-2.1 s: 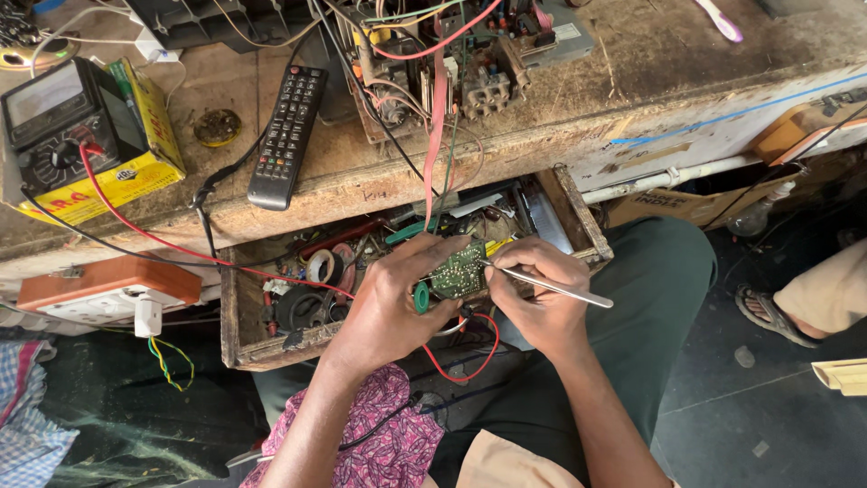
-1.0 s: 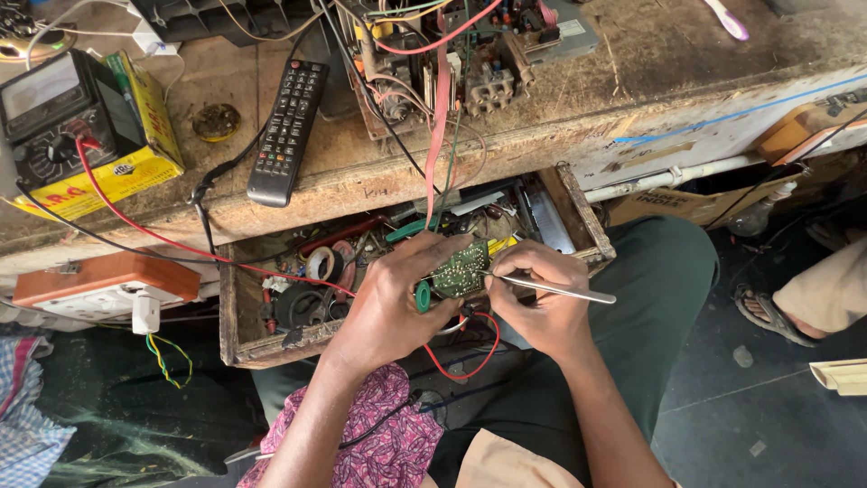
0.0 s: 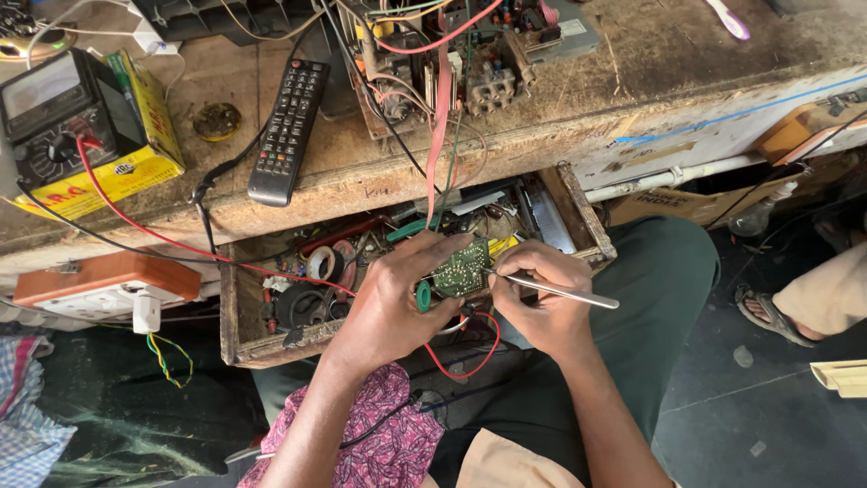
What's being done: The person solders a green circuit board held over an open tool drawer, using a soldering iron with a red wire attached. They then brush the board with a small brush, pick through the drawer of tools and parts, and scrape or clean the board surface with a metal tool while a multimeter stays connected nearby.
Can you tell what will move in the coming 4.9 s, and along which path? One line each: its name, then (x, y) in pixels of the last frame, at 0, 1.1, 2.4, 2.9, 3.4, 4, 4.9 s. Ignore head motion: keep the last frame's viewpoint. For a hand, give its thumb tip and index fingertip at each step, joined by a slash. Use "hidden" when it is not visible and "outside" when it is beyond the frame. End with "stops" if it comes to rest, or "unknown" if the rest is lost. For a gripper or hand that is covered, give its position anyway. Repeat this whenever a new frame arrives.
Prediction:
small green circuit board: (462, 268) (465, 269) (482, 267) (481, 268) (482, 267) (471, 264) (454, 270)
metal tweezers: (553, 289) (556, 298) (570, 291) (569, 290) (567, 290) (552, 324) (602, 395)
left hand: (458, 306)/(470, 234) (461, 304)/(474, 232) (474, 306)/(489, 234) (474, 305)/(489, 235) (475, 305)/(489, 233) (469, 303)/(471, 231) (459, 307)/(456, 237)
right hand: (495, 275)/(502, 272) (501, 277)/(510, 271) (513, 273)/(522, 263) (513, 271)/(521, 262) (514, 272)/(525, 264) (519, 285)/(532, 278) (571, 389)/(576, 371)

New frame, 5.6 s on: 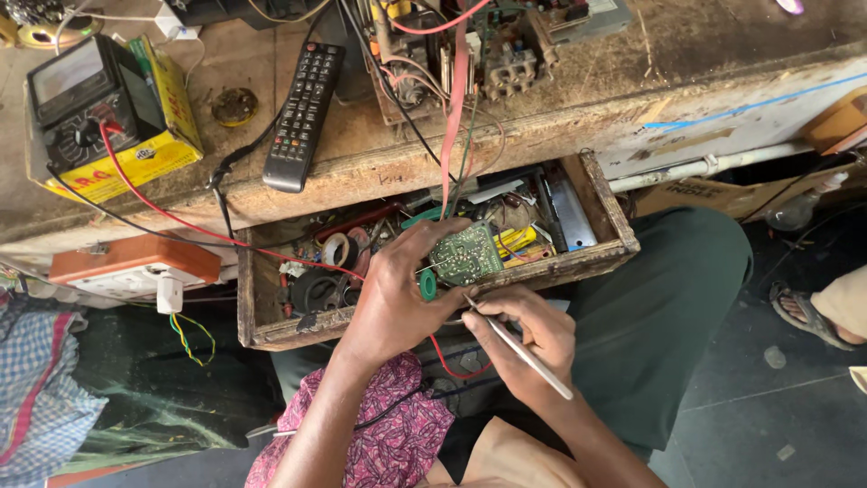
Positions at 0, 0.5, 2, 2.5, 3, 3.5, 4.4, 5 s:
small green circuit board: (465, 255) (474, 257) (477, 255) (477, 256) (479, 257) (480, 257) stops
metal tweezers: (520, 350) (528, 351) (516, 345) (531, 339) (535, 338) (536, 340) (549, 337) (548, 334)
left hand: (467, 291)/(463, 220) (476, 296)/(471, 224) (478, 295)/(473, 216) (479, 297)/(472, 217) (481, 298)/(476, 218) (480, 298)/(475, 218) (487, 296)/(482, 219) (484, 297)/(485, 221)
right hand: (467, 320)/(482, 304) (488, 320)/(494, 303) (484, 311)/(494, 305) (496, 304)/(507, 302) (504, 301)/(516, 293) (502, 303)/(513, 296) (506, 300)/(515, 291) (510, 296)/(517, 286)

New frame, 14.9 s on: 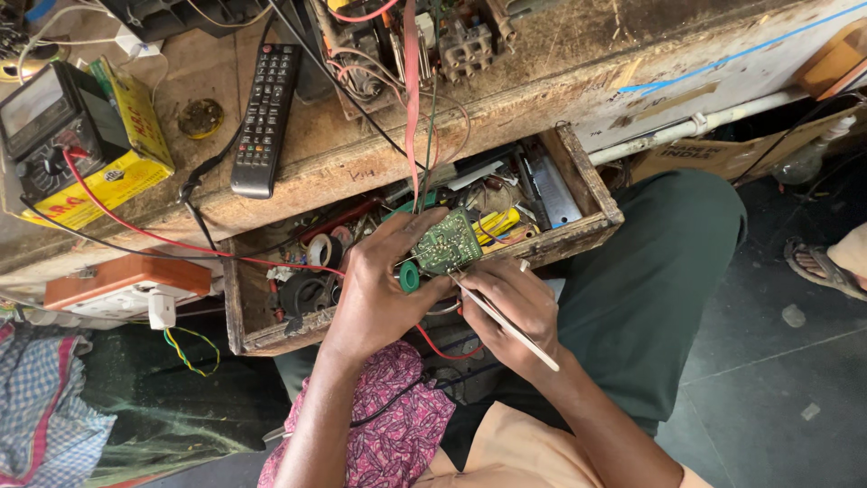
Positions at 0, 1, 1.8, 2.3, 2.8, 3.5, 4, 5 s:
small green circuit board: (447, 243) (447, 243) (433, 246) (430, 248) (428, 247) (430, 246) stops
metal tweezers: (507, 324) (507, 326) (527, 257) (506, 278) (516, 283) (487, 334) (484, 327) (494, 329)
left hand: (448, 284)/(441, 209) (447, 285)/(441, 209) (439, 287)/(428, 209) (432, 289)/(424, 212) (434, 287)/(422, 211) (431, 285)/(421, 211) (431, 285)/(423, 210) (436, 283)/(429, 208)
right hand: (463, 291)/(467, 277) (460, 293)/(465, 279) (476, 267)/(500, 239) (461, 280)/(486, 260) (462, 281)/(480, 272) (448, 295)/(468, 300) (448, 291)/(461, 297) (451, 290)/(461, 292)

